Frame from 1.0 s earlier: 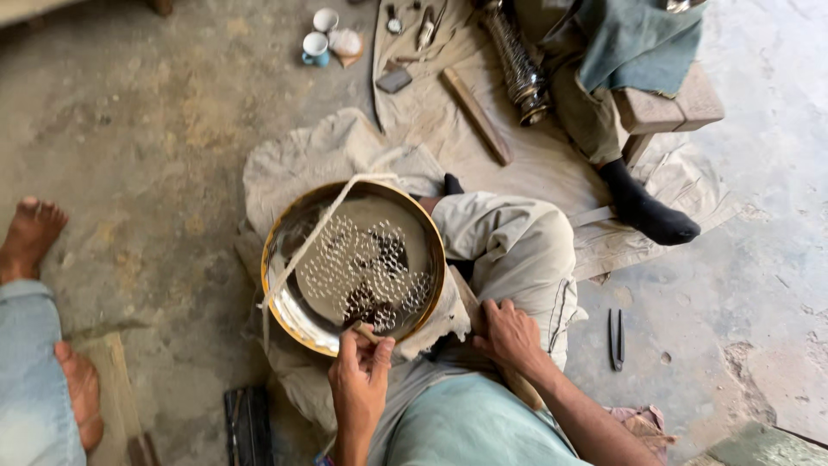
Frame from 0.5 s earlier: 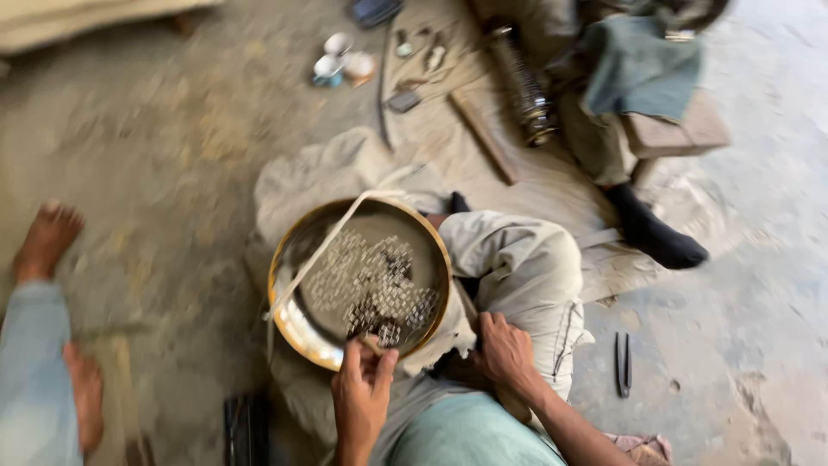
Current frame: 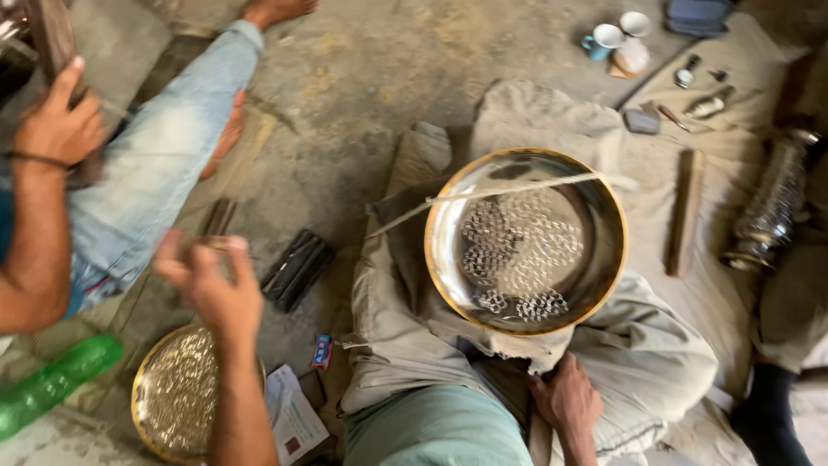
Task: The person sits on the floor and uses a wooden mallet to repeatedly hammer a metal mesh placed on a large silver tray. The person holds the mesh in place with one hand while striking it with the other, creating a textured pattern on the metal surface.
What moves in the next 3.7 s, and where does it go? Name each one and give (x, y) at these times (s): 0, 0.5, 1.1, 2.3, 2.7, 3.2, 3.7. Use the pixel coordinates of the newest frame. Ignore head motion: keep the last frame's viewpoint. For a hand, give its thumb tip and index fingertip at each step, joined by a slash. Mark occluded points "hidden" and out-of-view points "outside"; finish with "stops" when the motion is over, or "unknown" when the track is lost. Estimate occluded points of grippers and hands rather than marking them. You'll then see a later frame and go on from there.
small metal chisel: (213, 242) (262, 289) (270, 275) stops
wooden stick mallet: (540, 421) (540, 393) hidden (632, 349) (627, 350) (613, 355) (610, 353)
left hand: (237, 236)/(224, 252) (262, 262)/(256, 261) (338, 269)/(344, 255) (346, 267)/(339, 249) (347, 266)/(340, 248) (350, 276)/(342, 259) (347, 271)/(339, 253)
right hand: (523, 367)/(559, 349) (528, 336)/(547, 330) (606, 340)/(616, 337) (624, 332)/(648, 319) (618, 336)/(646, 324) (608, 327)/(627, 323) (604, 326)/(624, 321)

